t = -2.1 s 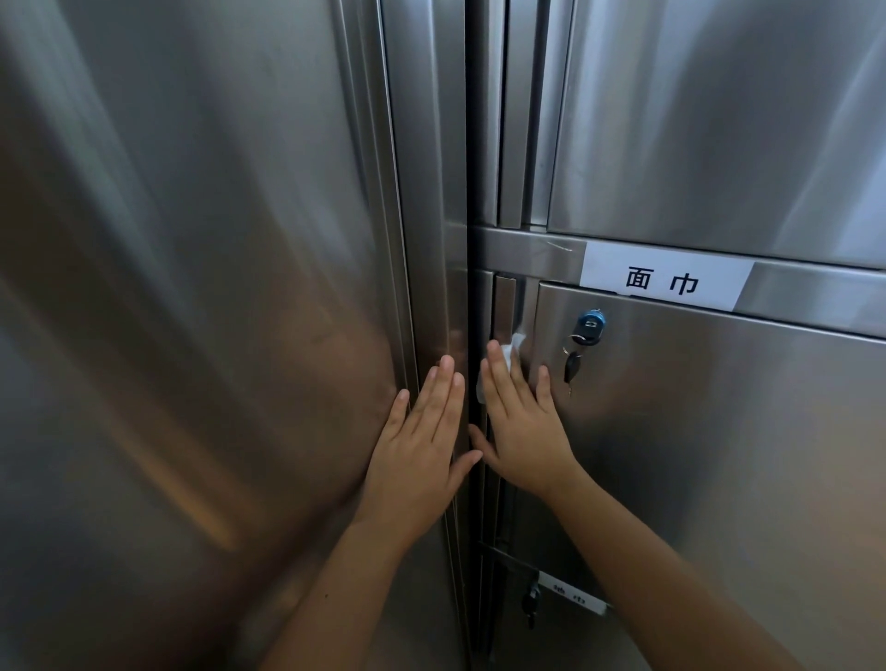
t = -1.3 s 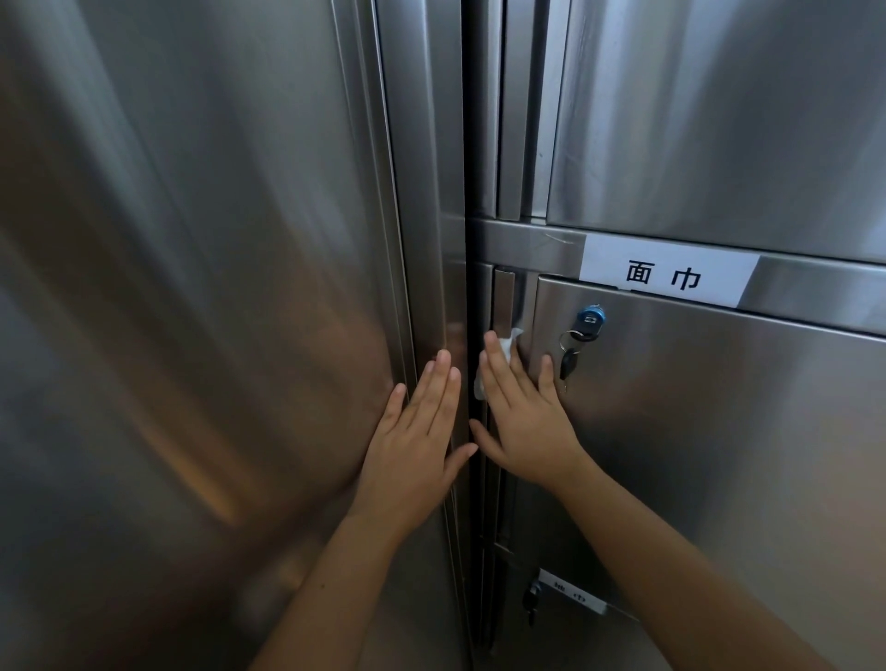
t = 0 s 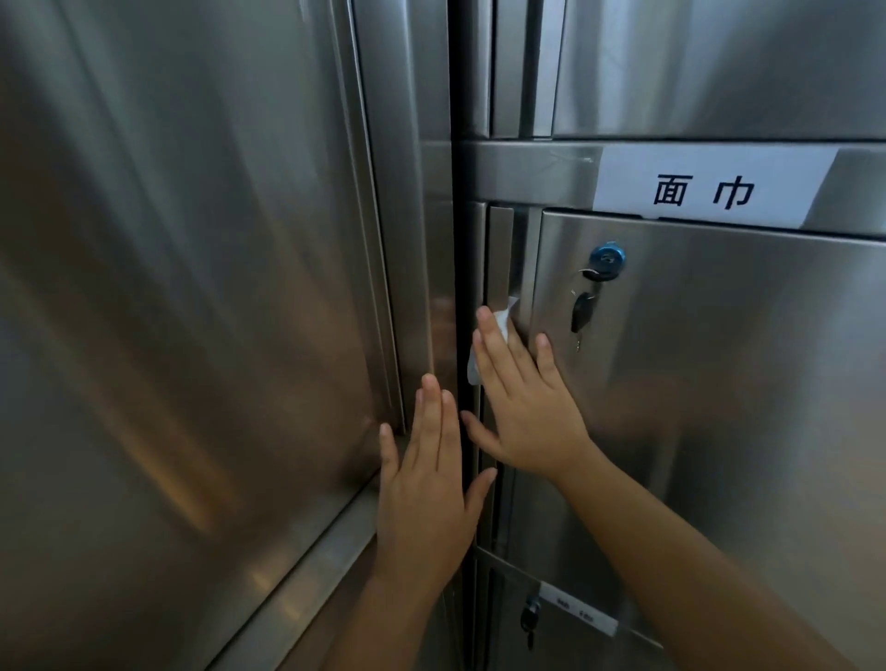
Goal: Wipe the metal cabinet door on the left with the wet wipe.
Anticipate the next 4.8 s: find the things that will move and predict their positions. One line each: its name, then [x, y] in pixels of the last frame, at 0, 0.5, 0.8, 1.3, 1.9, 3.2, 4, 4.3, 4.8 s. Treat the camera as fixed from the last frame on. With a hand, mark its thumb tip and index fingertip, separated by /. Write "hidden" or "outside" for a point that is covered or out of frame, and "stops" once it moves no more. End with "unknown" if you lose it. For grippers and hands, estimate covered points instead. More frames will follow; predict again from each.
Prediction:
white wet wipe: [490, 339] [488, 405] [487, 427] [485, 494] [485, 527] [509, 566] [498, 594] [501, 583] [494, 589]
left hand: [483, 475]/[438, 396] [515, 505]/[442, 440] [501, 535]/[447, 474] [509, 624]/[456, 554] [505, 615]/[461, 549] outside/[465, 586] outside/[466, 610] [508, 668]/[462, 613] outside/[478, 625]
right hand: [465, 396]/[484, 322] [472, 456]/[485, 387] [470, 473]/[483, 404] [473, 534]/[480, 466] [482, 567]/[482, 508] [520, 613]/[510, 565] [486, 627]/[489, 583] [483, 612]/[491, 584] [489, 621]/[490, 577]

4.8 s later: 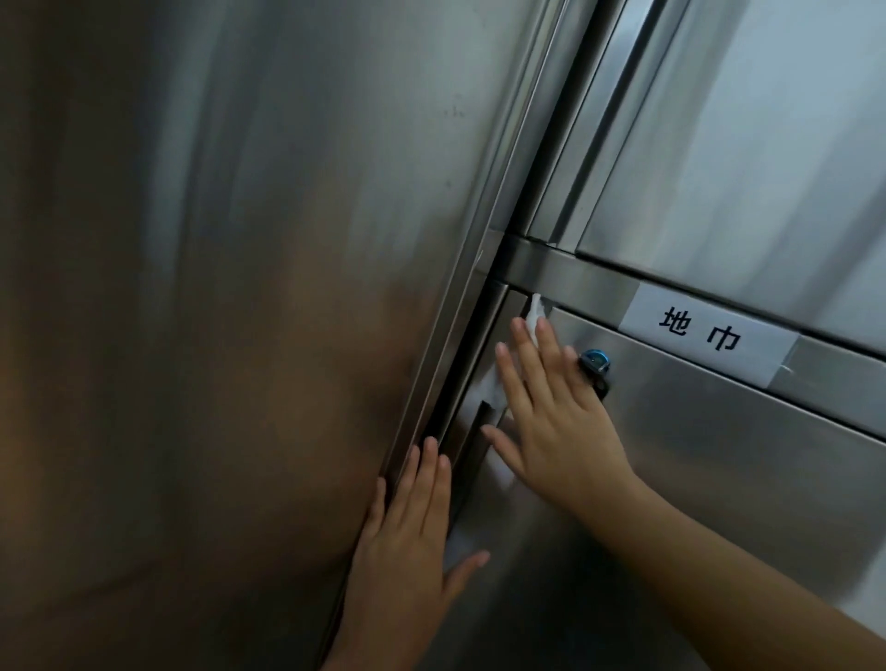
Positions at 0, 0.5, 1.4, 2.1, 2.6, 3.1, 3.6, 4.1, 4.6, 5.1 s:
white wet wipe: [515, 351] [489, 398] [499, 380] [506, 365] [490, 413] [496, 407] [468, 471] [449, 509] [427, 560] [402, 612]
left hand: [485, 547]/[436, 471] [469, 606]/[427, 500] [499, 566]/[436, 482] [496, 567]/[435, 480] [502, 579]/[434, 488] [499, 615]/[432, 509] [473, 662]/[402, 572] outside/[390, 593] outside/[380, 638] outside/[354, 658]
right hand: [485, 412]/[512, 339] [475, 451]/[491, 372] [486, 444]/[494, 361] [479, 434]/[519, 358] [483, 481]/[499, 411] [497, 469]/[517, 410] [470, 542]/[486, 476] [456, 580]/[468, 507] [435, 631]/[442, 558] outside/[418, 604]

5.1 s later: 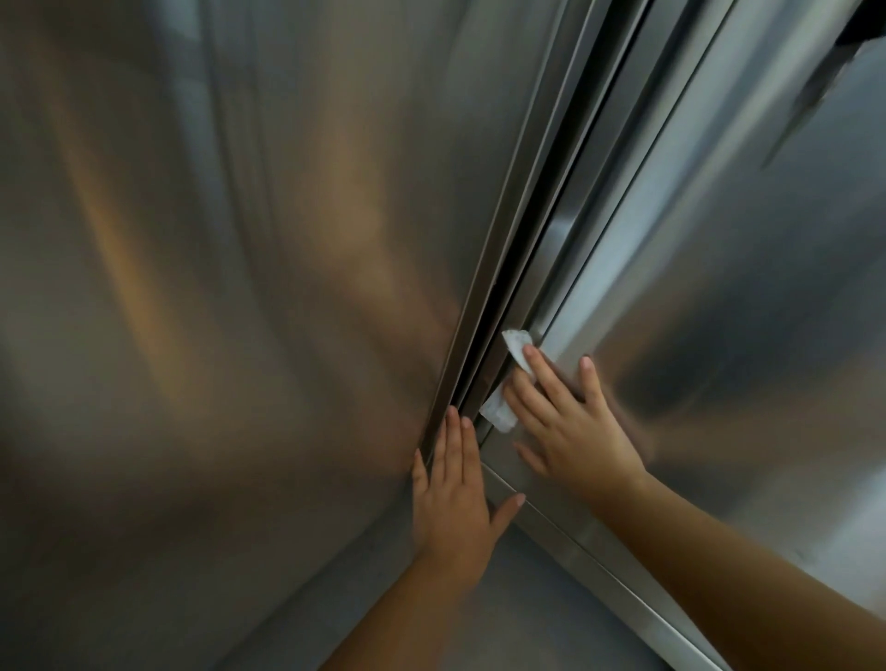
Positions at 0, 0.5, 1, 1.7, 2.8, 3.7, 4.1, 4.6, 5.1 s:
white wet wipe: [508, 380] [491, 418] [485, 430] [531, 351] outside outside outside outside [583, 204]
left hand: [527, 489]/[462, 414] [515, 495]/[459, 418] [511, 519]/[459, 466] [543, 472]/[487, 386] [634, 282]/[569, 194] [616, 303]/[558, 211] [621, 309]/[557, 219] [601, 357]/[542, 264] [564, 422]/[509, 310]
right hand: [524, 440]/[525, 373] [509, 478]/[502, 415] [495, 490]/[487, 432] [547, 422]/[536, 354] [611, 108]/outside [596, 69]/outside [599, 38]/outside [586, 133]/outside [545, 289]/[578, 169]

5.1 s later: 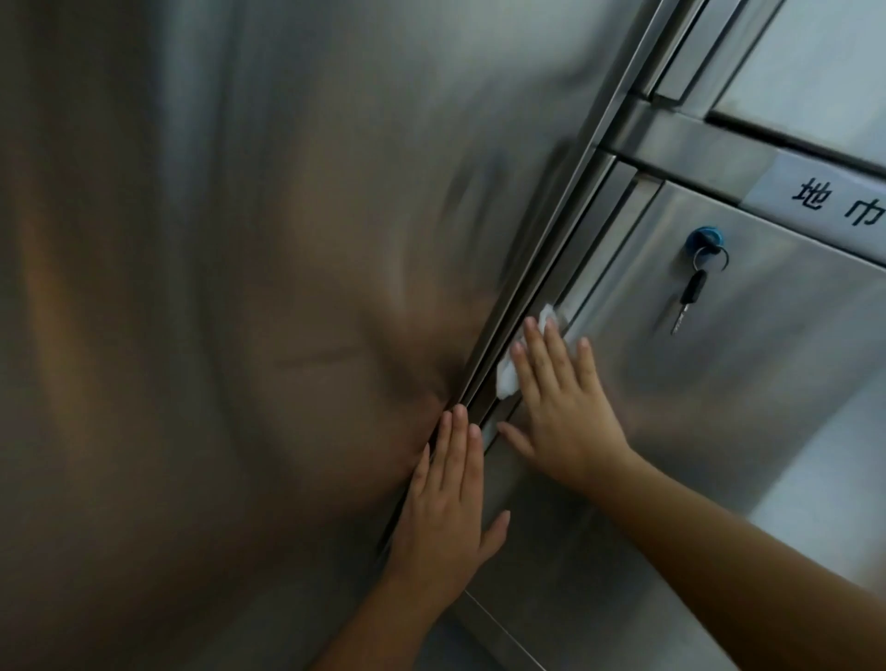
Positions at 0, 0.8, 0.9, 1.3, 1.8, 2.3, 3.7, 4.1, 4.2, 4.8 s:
white wet wipe: [525, 351] [510, 354] [495, 380] [460, 437] [447, 466] [435, 487] [540, 445] [683, 504] [728, 532] outside
left hand: [506, 524]/[466, 427] [483, 548]/[439, 462] [478, 560]/[435, 470] [465, 581]/[427, 486] [457, 577]/[423, 489] [454, 582]/[424, 487] [499, 566]/[461, 485] [599, 600]/[584, 514] [628, 619]/[616, 533] outside/[866, 658]
right hand: [494, 410]/[522, 328] [486, 409]/[512, 332] [470, 439]/[491, 363] [446, 489]/[452, 424] [429, 524]/[422, 466] [421, 544]/[408, 494] [525, 516]/[547, 447] [654, 576]/[686, 508] [691, 602]/[735, 538] outside

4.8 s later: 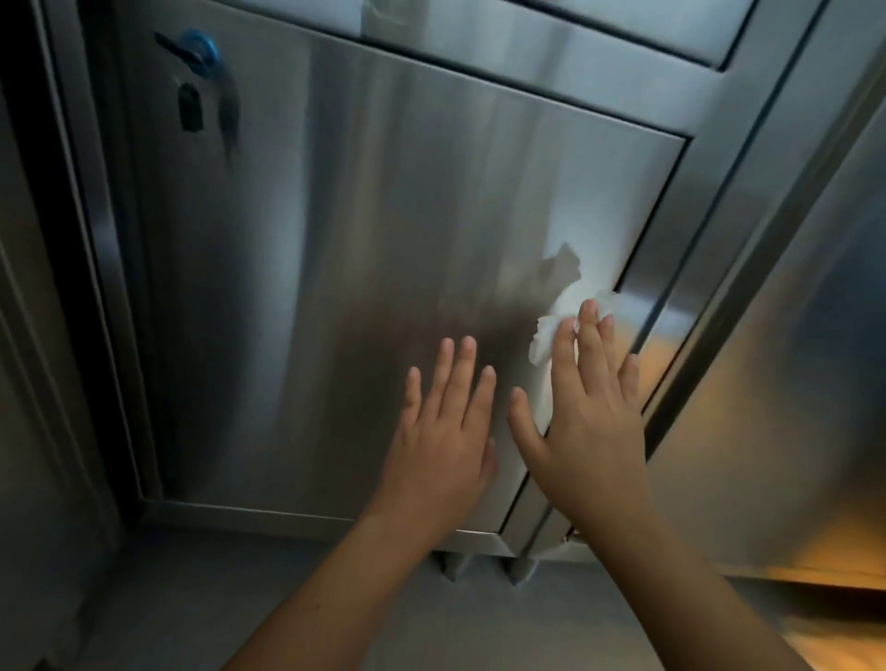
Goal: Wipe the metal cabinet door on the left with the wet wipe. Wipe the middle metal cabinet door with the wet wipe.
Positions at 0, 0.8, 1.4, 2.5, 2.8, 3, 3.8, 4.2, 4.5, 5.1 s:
white wet wipe: [568, 327] [728, 349] [708, 194] hidden hidden hidden hidden hidden hidden hidden
left hand: [478, 438]/[473, 374] [656, 421]/[623, 360] [719, 119]/[645, 107] unknown
right hand: [520, 387]/[572, 324] [682, 374]/[728, 330] [673, 240]/[723, 189] unknown

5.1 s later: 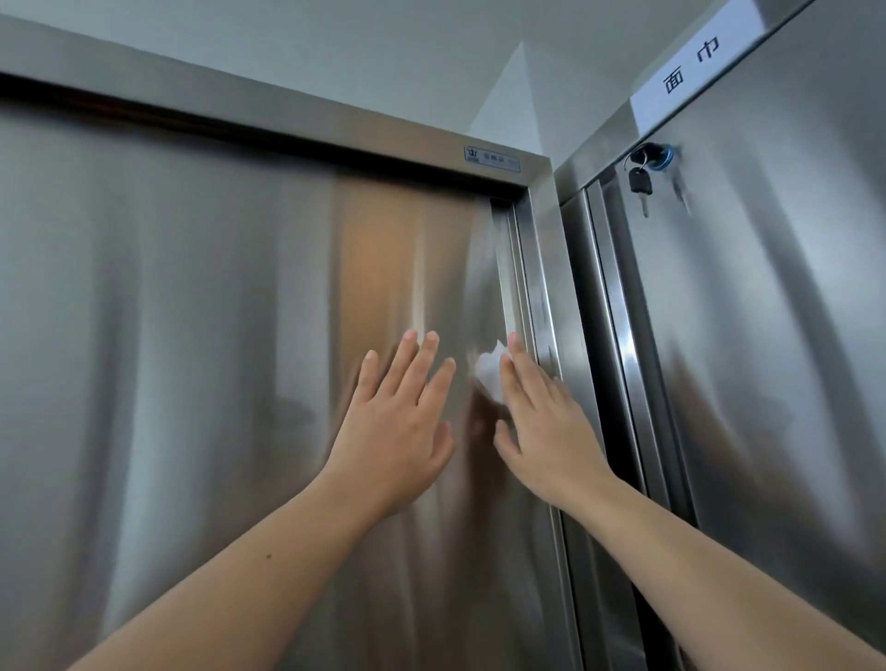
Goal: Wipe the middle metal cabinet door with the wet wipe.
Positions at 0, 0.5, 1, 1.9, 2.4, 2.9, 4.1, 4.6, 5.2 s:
white wet wipe: [496, 371] [488, 301] [480, 219] [492, 235] [488, 237] [502, 231] [501, 209] [498, 208] [509, 257]
left hand: [439, 421]/[440, 361] [448, 320]/[441, 261] [436, 289]/[421, 254] [453, 302]/[436, 266] [453, 303]/[436, 268] [454, 304]/[434, 268] [454, 304]/[436, 266] [456, 303]/[438, 263] [460, 320]/[441, 276]
right hand: [494, 414]/[501, 342] [459, 341]/[496, 280] [452, 251]/[487, 193] [471, 270]/[492, 204] [472, 274]/[493, 219] [469, 275]/[487, 212] [469, 248]/[486, 187] [464, 238]/[481, 186] [479, 309]/[491, 237]

